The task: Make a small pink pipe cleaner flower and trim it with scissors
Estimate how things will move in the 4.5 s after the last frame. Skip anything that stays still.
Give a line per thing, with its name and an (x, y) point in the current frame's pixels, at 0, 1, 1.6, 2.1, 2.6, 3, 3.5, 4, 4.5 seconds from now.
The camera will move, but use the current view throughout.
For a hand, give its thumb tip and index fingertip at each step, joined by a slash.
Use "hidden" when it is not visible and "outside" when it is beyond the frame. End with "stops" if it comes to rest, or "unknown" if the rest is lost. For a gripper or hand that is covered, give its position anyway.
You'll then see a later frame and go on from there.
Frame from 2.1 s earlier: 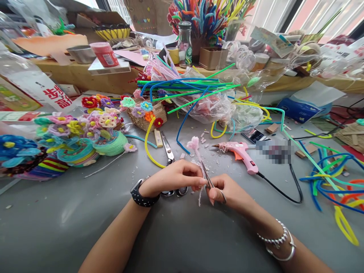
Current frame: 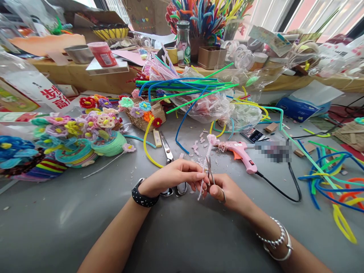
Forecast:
pink pipe cleaner flower: (209, 153) (206, 150) (204, 149) (203, 151) (208, 151) (201, 149) (199, 150) (197, 151) (197, 153)
left hand: (206, 177)/(208, 186) (206, 172)/(206, 183) (206, 172)/(206, 186) (206, 172)/(203, 183) (206, 174)/(201, 185) (207, 172)/(203, 179) (207, 172)/(201, 179) (208, 174)/(200, 181) (206, 177)/(199, 183)
right hand: (213, 188)/(205, 198) (201, 190)/(210, 195) (199, 190)/(207, 195) (199, 194)/(214, 195) (204, 194)/(209, 198) (195, 189)/(217, 192) (195, 189)/(216, 194) (197, 189)/(212, 198) (197, 190)/(211, 197)

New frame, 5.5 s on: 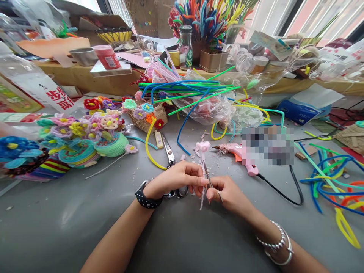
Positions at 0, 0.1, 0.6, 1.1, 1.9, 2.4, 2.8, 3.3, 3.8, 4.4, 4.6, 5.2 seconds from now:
left hand: (211, 183)/(201, 187) (210, 183)/(202, 186) (210, 183)/(201, 186) (210, 182)/(202, 187) (211, 184)/(202, 188) (211, 184)/(202, 187) (211, 178)/(207, 183) (210, 178)/(204, 184) (210, 178)/(205, 184) (210, 178)/(203, 184) (210, 177)/(204, 183) (208, 173)/(210, 184)
right hand: (204, 192)/(210, 202) (202, 189)/(212, 201) (208, 189)/(213, 201) (209, 188)/(211, 200) (209, 185)/(212, 199) (207, 184)/(214, 198) (204, 183)/(214, 196) (199, 186)/(214, 197) (200, 187)/(213, 197) (199, 188)/(218, 195) (199, 186)/(217, 196) (213, 191)/(211, 201)

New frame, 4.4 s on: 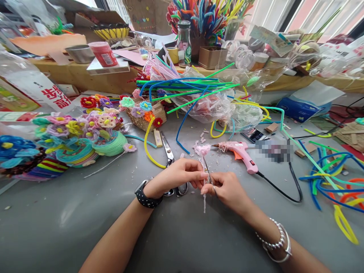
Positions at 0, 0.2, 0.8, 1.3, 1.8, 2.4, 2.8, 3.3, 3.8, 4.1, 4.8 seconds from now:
right hand: (198, 186)/(217, 193) (198, 185)/(217, 194) (212, 190)/(210, 199) (200, 186)/(215, 196) (200, 186)/(215, 196) (201, 187)/(214, 198) (200, 184)/(216, 196) (203, 194)/(216, 195) (204, 192)/(216, 197) (206, 191)/(216, 197) (204, 185)/(211, 196)

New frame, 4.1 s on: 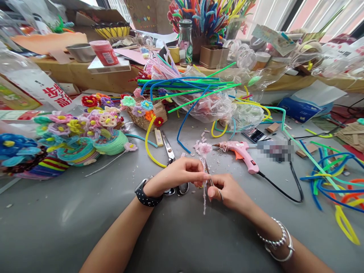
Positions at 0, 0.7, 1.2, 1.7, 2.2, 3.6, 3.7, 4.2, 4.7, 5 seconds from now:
right hand: (208, 190)/(216, 197) (205, 185)/(212, 196) (207, 190)/(210, 197) (203, 187)/(213, 196) (205, 191)/(211, 198) (202, 183)/(217, 195) (203, 185)/(217, 195) (197, 193)/(212, 194) (199, 186)/(222, 192) (198, 188)/(223, 193)

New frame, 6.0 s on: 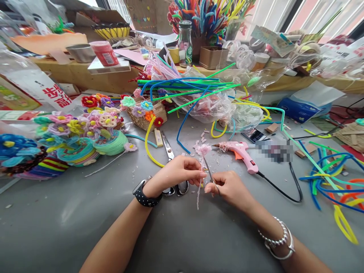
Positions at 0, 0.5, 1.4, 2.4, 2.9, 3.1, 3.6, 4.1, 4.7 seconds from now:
pink pipe cleaner flower: (202, 157) (188, 144) (196, 149) (196, 149) (202, 155) (197, 149) (193, 144) (186, 146) (192, 150)
small silver scissors: (210, 174) (211, 172) (213, 171) (218, 166) (211, 181) (210, 171) (219, 165) (208, 175) (203, 188)
left hand: (207, 175)/(202, 177) (195, 152)/(194, 154) (200, 157)/(203, 163) (202, 158)/(203, 164) (209, 171)/(213, 178) (203, 160)/(206, 169) (202, 156)/(206, 160) (193, 148)/(194, 147) (197, 151)/(198, 152)
right hand: (201, 186)/(218, 196) (223, 164)/(203, 203) (228, 162)/(207, 202) (208, 181)/(216, 188) (211, 202)/(210, 202) (212, 187)/(207, 195) (202, 183)/(208, 188) (211, 189)/(206, 197) (206, 209)/(206, 210)

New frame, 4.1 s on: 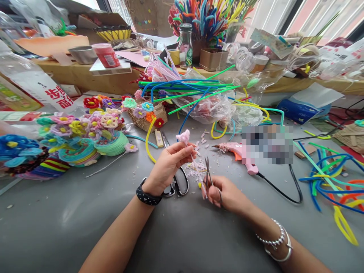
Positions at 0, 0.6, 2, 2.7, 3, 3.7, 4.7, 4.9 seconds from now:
pink pipe cleaner flower: (187, 146) (192, 150) (184, 143) (184, 140) (187, 141) (183, 139) stops
small silver scissors: (208, 175) (203, 188) (205, 186) (208, 182) (206, 186) (207, 182) (217, 168) (204, 183)
left hand: (194, 149)/(194, 148) (197, 152)/(199, 153) (188, 144)/(189, 143) (193, 147)/(193, 148) (194, 148)/(193, 149) (191, 146)/(191, 145) (198, 152)/(197, 152) (196, 151)/(197, 152)
right hand: (212, 190)/(207, 198) (207, 209)/(206, 211) (212, 211)/(209, 210) (213, 200)/(214, 204) (213, 206)/(209, 209) (200, 195)/(215, 203) (211, 182)/(207, 193) (208, 205)/(202, 208)

